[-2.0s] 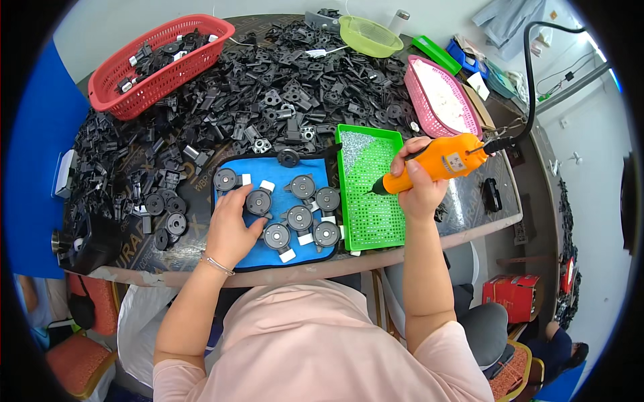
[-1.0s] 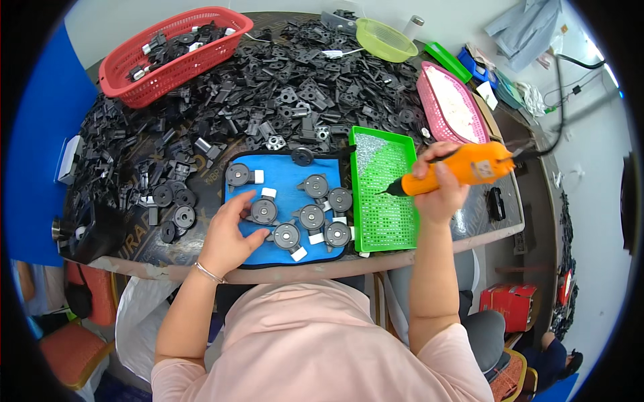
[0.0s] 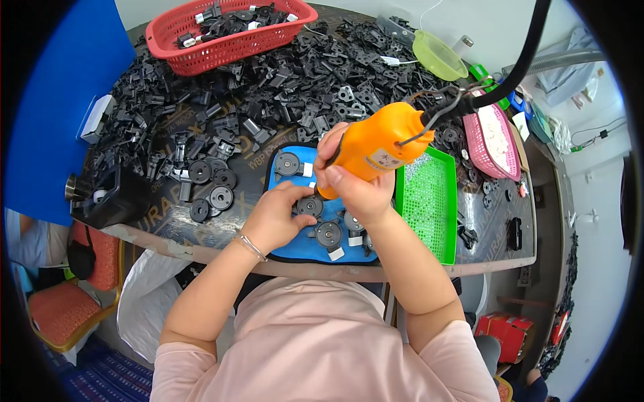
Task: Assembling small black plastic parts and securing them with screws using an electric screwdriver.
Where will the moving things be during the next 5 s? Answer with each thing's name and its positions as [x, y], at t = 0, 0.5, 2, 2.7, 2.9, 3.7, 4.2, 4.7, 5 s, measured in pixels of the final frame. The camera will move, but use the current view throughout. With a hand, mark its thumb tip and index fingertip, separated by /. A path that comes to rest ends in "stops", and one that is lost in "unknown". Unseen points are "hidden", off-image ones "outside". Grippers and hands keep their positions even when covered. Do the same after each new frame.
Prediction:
orange electric screwdriver: [374, 147] [501, 176] [453, 175] [403, 159] [410, 161] [496, 189] [494, 190] [465, 177] [404, 162]
round black plastic assembly with white tab: [309, 207] [311, 196] [328, 198] stops
left hand: [312, 222]/[310, 193] [316, 212]/[312, 184] [331, 219]/[325, 185] [331, 219]/[329, 178] [331, 220]/[331, 179] [325, 217]/[321, 190] unknown
right hand: [325, 168]/[330, 147] [481, 167]/[486, 153] [413, 185]/[417, 158] [355, 181]/[360, 162] [370, 183]/[369, 159] [472, 184]/[478, 172] [471, 185]/[477, 173] [421, 184]/[426, 158] [353, 178]/[360, 155]

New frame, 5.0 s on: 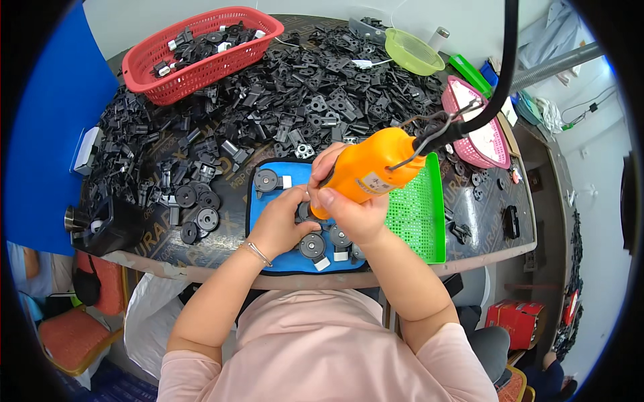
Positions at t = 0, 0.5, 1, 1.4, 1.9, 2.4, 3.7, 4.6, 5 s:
orange electric screwdriver: [369, 169] [359, 171] [493, 180] [486, 187] [485, 184] [483, 181] [322, 171] [486, 184] [485, 182]
round black plastic assembly with white tab: [266, 181] [266, 181] [270, 179] [268, 187] [275, 221] stops
left hand: [316, 230]/[309, 200] [316, 232]/[316, 198] [292, 196]/[261, 156] [278, 201]/[259, 159] [279, 243]/[276, 186] [277, 248]/[280, 189] [289, 236]/[282, 208] [283, 234]/[278, 206] [283, 235]/[278, 206]
right hand: [318, 191]/[324, 167] [315, 202]/[314, 176] [472, 171]/[482, 158] [462, 176]/[480, 166] [464, 172]/[477, 165] [461, 170]/[473, 162] [275, 204]/[277, 181] [462, 174]/[479, 163] [459, 174]/[473, 163]

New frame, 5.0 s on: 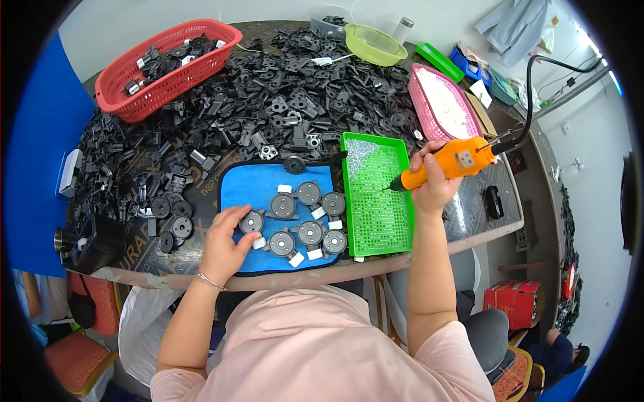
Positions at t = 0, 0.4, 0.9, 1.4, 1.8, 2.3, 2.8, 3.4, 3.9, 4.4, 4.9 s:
orange electric screwdriver: [453, 162] [452, 162] [452, 160] [300, 167] [256, 166] [394, 142] [445, 158] [440, 153] [302, 177] [273, 176] [264, 179]
right hand: [425, 156]/[439, 144] [425, 158]/[442, 143] [432, 154]/[443, 142] [264, 191]/[269, 162] [234, 191]/[235, 168] [384, 152]/[375, 116] [418, 154]/[431, 139] [416, 150]/[424, 135] [270, 203]/[274, 176] [252, 205]/[253, 182] [245, 213]/[240, 189]

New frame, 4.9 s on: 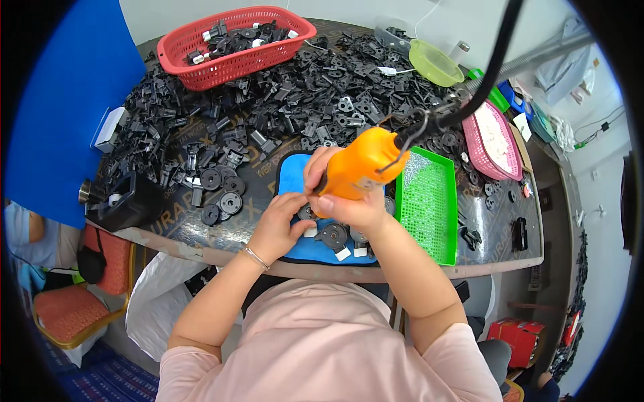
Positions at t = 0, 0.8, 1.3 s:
orange electric screwdriver: [360, 168] [518, 191] [534, 196]
left hand: [311, 227]/[308, 199] [349, 250]/[363, 199] [334, 238]/[331, 222]
right hand: [320, 198]/[316, 175] [508, 187]/[523, 184] [373, 251]/[352, 198]

